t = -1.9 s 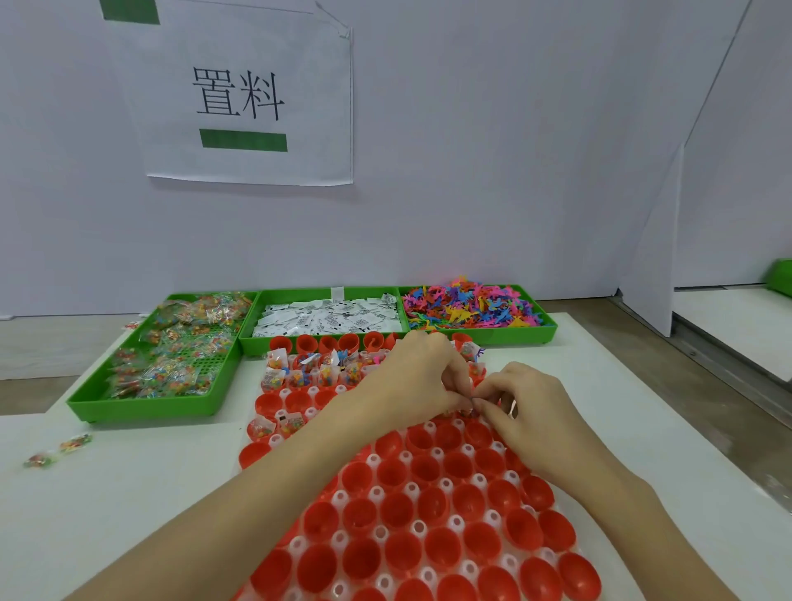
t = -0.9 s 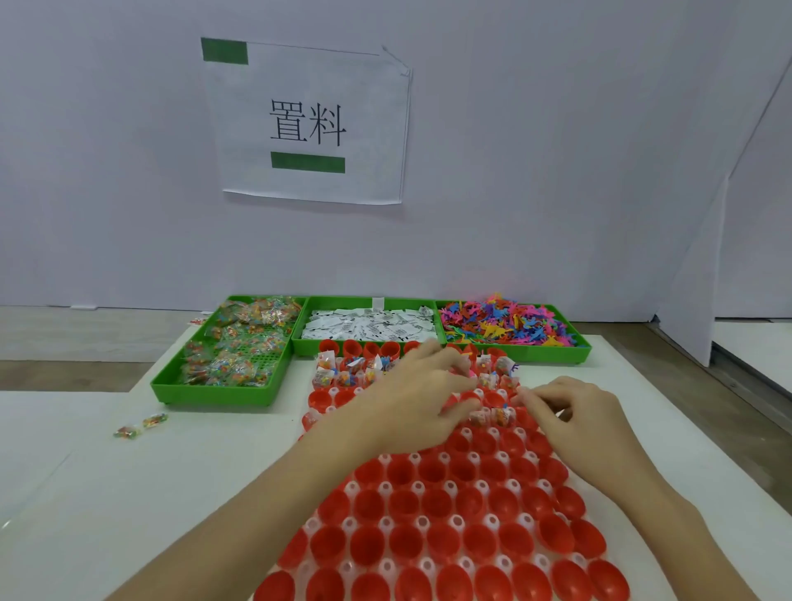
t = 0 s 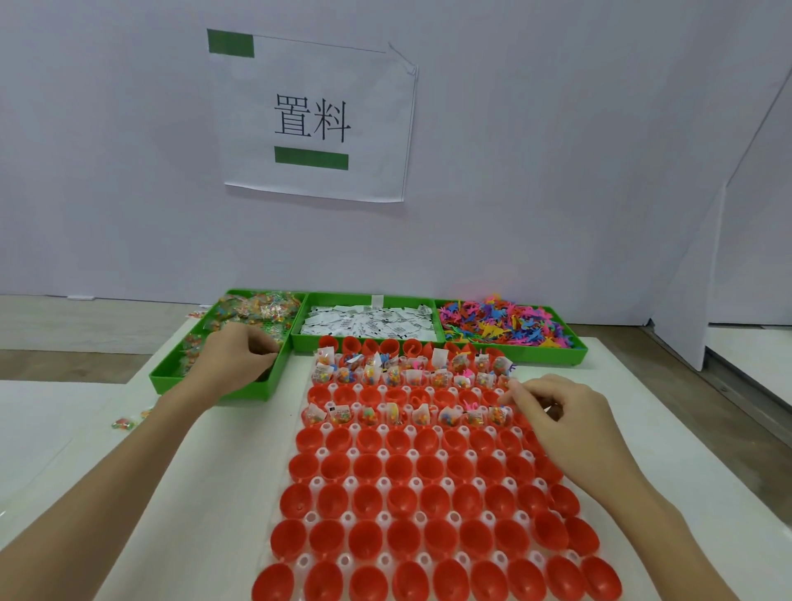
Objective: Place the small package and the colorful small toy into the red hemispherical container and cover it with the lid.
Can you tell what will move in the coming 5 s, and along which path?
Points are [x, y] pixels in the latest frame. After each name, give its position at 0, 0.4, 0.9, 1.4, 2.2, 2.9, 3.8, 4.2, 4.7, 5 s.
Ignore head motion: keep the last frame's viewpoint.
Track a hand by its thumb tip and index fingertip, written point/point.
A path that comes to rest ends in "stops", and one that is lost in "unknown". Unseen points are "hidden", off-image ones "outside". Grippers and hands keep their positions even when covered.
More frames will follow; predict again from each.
clear candy packet with green and yellow pieces: hidden [260, 333] [344, 394] [338, 395] [336, 390] [335, 390] [378, 420] [377, 422] [365, 416] [360, 413]
small white paper slip: hidden hidden hidden hidden [427, 319] [426, 317] [381, 420] [375, 421] [363, 416] [359, 413]
left hand: [270, 353]/[276, 354] [269, 335]/[268, 319] [336, 402]/[349, 383] [331, 401]/[341, 386] [327, 396]/[337, 379] [331, 395]/[333, 381] [375, 426]/[364, 416] [373, 428]/[376, 411] [360, 425]/[365, 410] [356, 423]/[362, 407]
right hand: [510, 383]/[502, 407] [512, 383]/[501, 406] [468, 365]/[454, 360] [419, 332]/[420, 326] [434, 308]/[432, 308] [429, 314]/[434, 319] [392, 419]/[372, 419] [428, 384]/[405, 388] [490, 317]/[480, 320] [462, 333]/[461, 329]

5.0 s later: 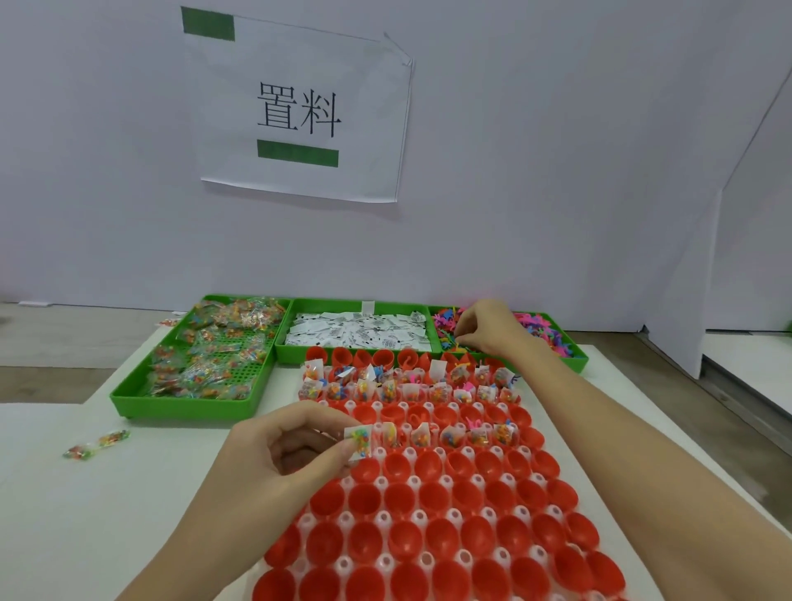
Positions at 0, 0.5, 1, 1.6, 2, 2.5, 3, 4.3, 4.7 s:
clear candy packet with green and yellow pieces: [359, 441] [355, 437] [354, 437] [379, 459] [393, 485] [415, 486] [529, 413] [531, 435] [530, 436]
small white paper slip: [358, 441] [354, 437] [353, 437] [382, 457] [394, 484] [417, 480] [530, 410] hidden hidden
small blue plastic toy: hidden hidden [468, 322] [412, 440] [384, 467] [402, 477] hidden hidden hidden
left hand: [354, 454]/[360, 435] [351, 448]/[357, 430] [350, 447]/[355, 432] [375, 472]/[369, 437] [385, 488]/[384, 455] [405, 500]/[406, 464] [464, 442]/[464, 432] [514, 413]/[531, 416] unknown
right hand: [459, 342]/[457, 337] [464, 344]/[463, 338] [482, 320]/[469, 316] [415, 450]/[416, 435] [406, 484]/[393, 471] [419, 484]/[407, 461] [532, 413]/[527, 403] [538, 433]/[536, 427] [547, 427]/[541, 433]

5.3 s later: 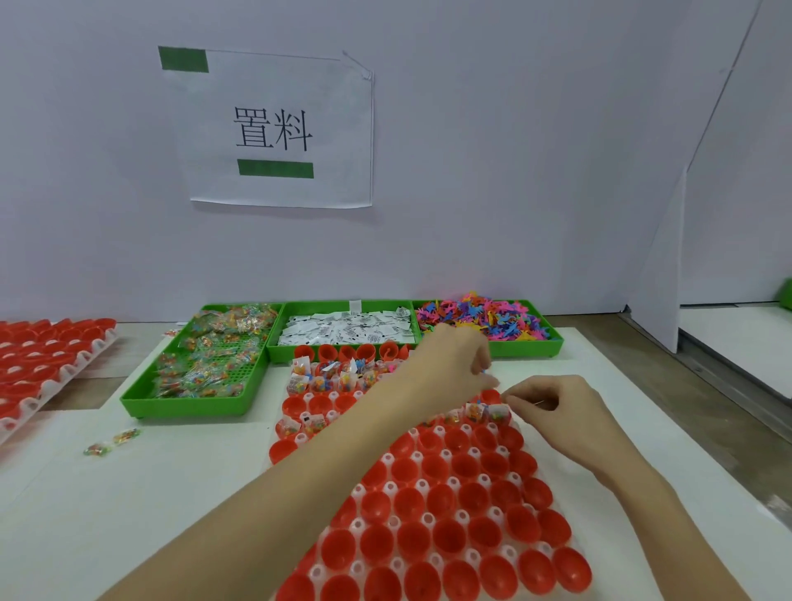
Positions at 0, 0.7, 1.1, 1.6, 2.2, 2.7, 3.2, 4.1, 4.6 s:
clear packet of multicolored candy: hidden hidden hidden hidden hidden [211, 362] [269, 375] [270, 378] [277, 379]
left hand: [496, 375]/[486, 364] [223, 376]/[228, 369] [235, 388]/[217, 371] [221, 394]/[208, 397] [224, 373]/[215, 362] [205, 375]/[195, 379] [271, 376]/[256, 371] [265, 374]/[267, 372] [275, 380]/[271, 378]
right hand: [508, 398]/[502, 401] [514, 387]/[498, 394] [513, 386]/[499, 394] [510, 388]/[495, 396] [510, 388]/[495, 396] [510, 388]/[496, 396] [516, 375]/[495, 371] [370, 341]/[378, 335] [381, 324]/[391, 330]

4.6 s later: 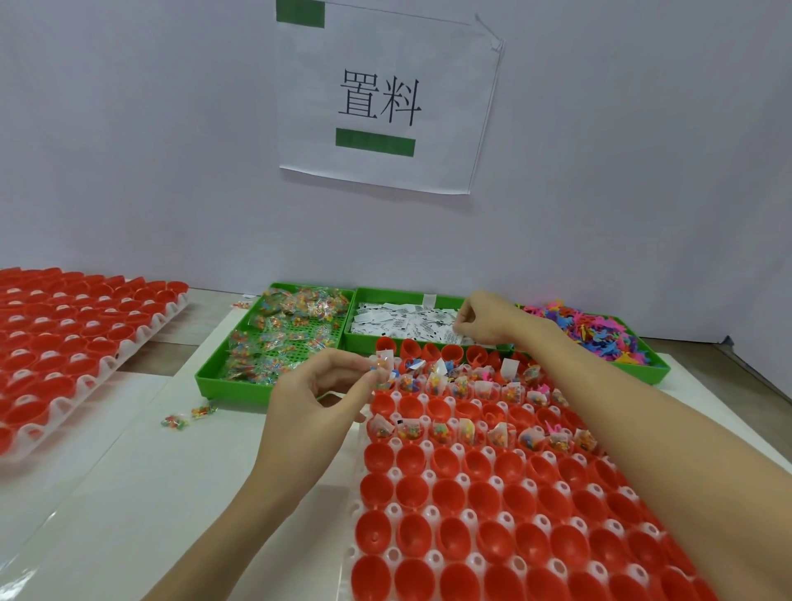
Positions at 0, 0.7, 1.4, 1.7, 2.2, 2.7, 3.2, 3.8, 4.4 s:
clear packet of multicolored candy: [382, 375] [405, 380] [476, 456] [478, 457] [454, 432] [437, 419] [434, 421] [425, 416] [417, 420]
white paper slip with black print: [455, 335] [461, 359] [481, 439] [484, 445] [458, 423] [445, 407] [443, 407] [433, 402] [424, 408]
left hand: [380, 375]/[376, 373] [395, 376]/[394, 376] [471, 437]/[464, 403] [476, 447]/[476, 434] [446, 424]/[445, 425] [434, 411]/[431, 408] [435, 412]/[430, 410] [426, 405]/[420, 403] [409, 412]/[413, 398]
right hand: [462, 324]/[471, 331] [469, 354]/[466, 351] [497, 437]/[488, 432] [501, 442]/[488, 441] [529, 353]/[510, 357] [516, 336]/[517, 334] [528, 339]/[526, 335] [538, 341]/[550, 350] [487, 371]/[489, 374]

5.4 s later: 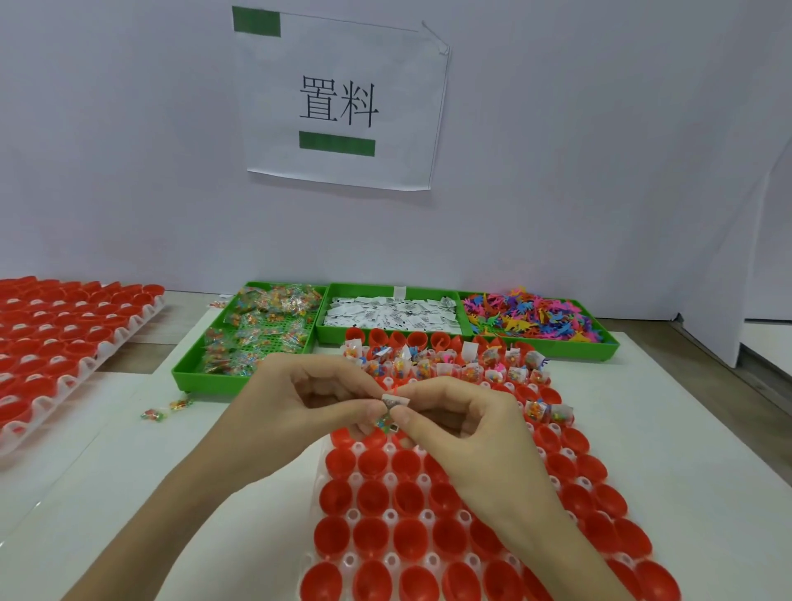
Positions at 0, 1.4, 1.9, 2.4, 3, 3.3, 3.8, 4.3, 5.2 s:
clear packet of multicolored candy: [389, 420] [388, 403] [342, 458] stops
white paper slip with black print: [395, 403] [389, 395] [335, 443] hidden hidden hidden hidden hidden hidden
small dark blue plastic toy: [391, 425] hidden hidden [346, 456] [343, 458] stops
left hand: [377, 409]/[384, 396] [327, 402]/[329, 397] [336, 448]/[344, 429] [332, 454]/[340, 443] [337, 453]/[346, 448] [337, 449]/[348, 452] [335, 449]/[354, 434] [291, 373]/[290, 368] [261, 368]/[265, 365]
right hand: [396, 412]/[393, 396] [392, 399]/[387, 390] [336, 447]/[343, 443] [351, 458]/[345, 452] [337, 443]/[347, 470] [332, 437]/[347, 471] [346, 437]/[343, 462] [379, 397]/[366, 435] [411, 380]/[394, 412]

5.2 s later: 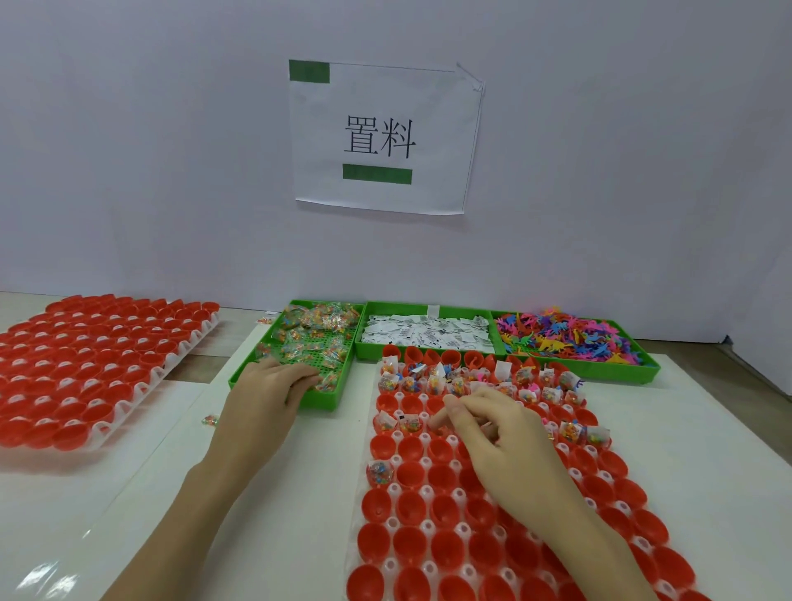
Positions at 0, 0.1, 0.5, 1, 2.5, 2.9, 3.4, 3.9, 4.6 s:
clear candy packet with orange and blue pieces: [314, 378] [316, 376] [348, 365] [369, 376] [395, 387] [435, 413] [452, 425] [440, 415] [427, 404]
small white paper slip: hidden hidden hidden hidden [447, 338] [449, 415] [456, 428] [440, 411] [427, 402]
left hand: [306, 382]/[310, 378] [309, 376]/[308, 375] [348, 370]/[355, 358] [353, 375]/[379, 376] [389, 387]/[392, 380] [435, 425]/[434, 414] [453, 435]/[447, 410] [449, 424]/[426, 419] [424, 413]/[411, 407]
right hand: [448, 397]/[431, 427] [449, 395]/[433, 422] [450, 356]/[437, 358] [424, 345]/[430, 337] [457, 332]/[454, 328] [452, 407]/[440, 395] [465, 414]/[449, 408] [526, 355]/[510, 361] [507, 338]/[511, 338]

